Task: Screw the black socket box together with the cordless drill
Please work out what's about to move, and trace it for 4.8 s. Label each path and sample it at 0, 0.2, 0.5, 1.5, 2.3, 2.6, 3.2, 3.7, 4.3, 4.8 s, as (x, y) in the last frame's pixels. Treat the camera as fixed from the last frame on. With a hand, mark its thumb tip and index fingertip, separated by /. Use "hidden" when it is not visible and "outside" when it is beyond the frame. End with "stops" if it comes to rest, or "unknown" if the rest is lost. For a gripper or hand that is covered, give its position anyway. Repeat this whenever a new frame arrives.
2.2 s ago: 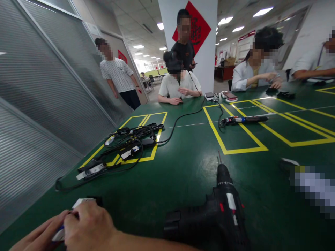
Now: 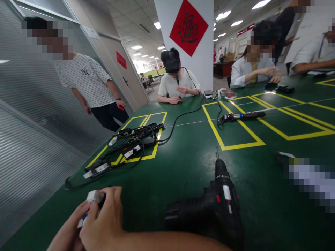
black socket box with white inserts: (91, 206) (99, 195) (139, 174) (195, 150) (196, 148) (198, 146) stops
black and red cordless drill: (217, 204) (217, 204) (217, 204) (217, 204) (217, 204) (217, 204) (223, 195) (223, 200) (248, 226) (265, 195)
left hand: (99, 201)/(101, 198) (104, 196)/(103, 192) (141, 169)/(143, 162) (198, 155)/(196, 145) (197, 151)/(194, 142) (198, 148)/(195, 138) (216, 226)/(211, 191) (213, 217)/(213, 192) outside/(243, 209) outside/(242, 180)
right hand: (97, 208)/(99, 194) (96, 209)/(106, 185) unknown

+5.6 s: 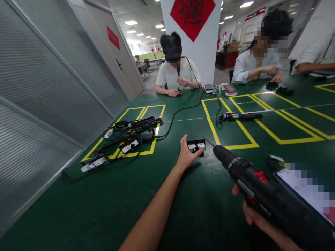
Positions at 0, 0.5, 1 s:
black and red cordless drill: (264, 193) (252, 188) (253, 191)
left hand: (202, 150)/(188, 135) (199, 148)/(194, 136) (200, 146)/(196, 136)
right hand: (244, 202)/(239, 189) (234, 197)/(235, 197) (237, 182)/(230, 177)

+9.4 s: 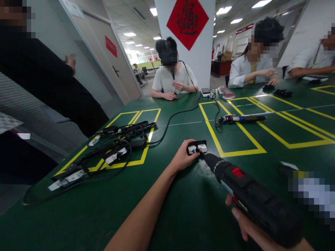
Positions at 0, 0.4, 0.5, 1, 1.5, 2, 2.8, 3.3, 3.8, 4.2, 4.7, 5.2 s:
right hand: (230, 204)/(230, 201) (232, 207)/(223, 205) (232, 208)/(223, 201) (232, 206)/(228, 203) (237, 204)/(229, 195) (237, 207)/(230, 203) (238, 206)/(230, 202) (238, 205)/(251, 235) unknown

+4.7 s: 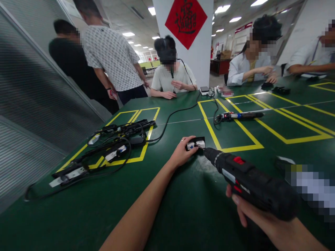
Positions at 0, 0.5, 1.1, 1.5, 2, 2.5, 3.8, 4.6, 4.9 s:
right hand: (235, 193)/(231, 195) (236, 193)/(235, 203) (236, 194)/(238, 213) (236, 195)/(249, 224) (236, 194)/(247, 223) (234, 194)/(248, 222) (235, 195)/(239, 216) (235, 194)/(244, 219) (236, 193)/(230, 196)

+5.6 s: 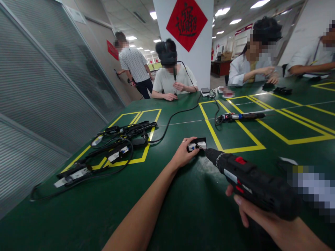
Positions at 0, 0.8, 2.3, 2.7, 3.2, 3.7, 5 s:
right hand: (237, 195)/(231, 195) (237, 194)/(249, 225) (237, 193)/(241, 214) (239, 194)/(246, 220) (238, 193)/(243, 215) (238, 192)/(235, 198) (238, 192)/(235, 198)

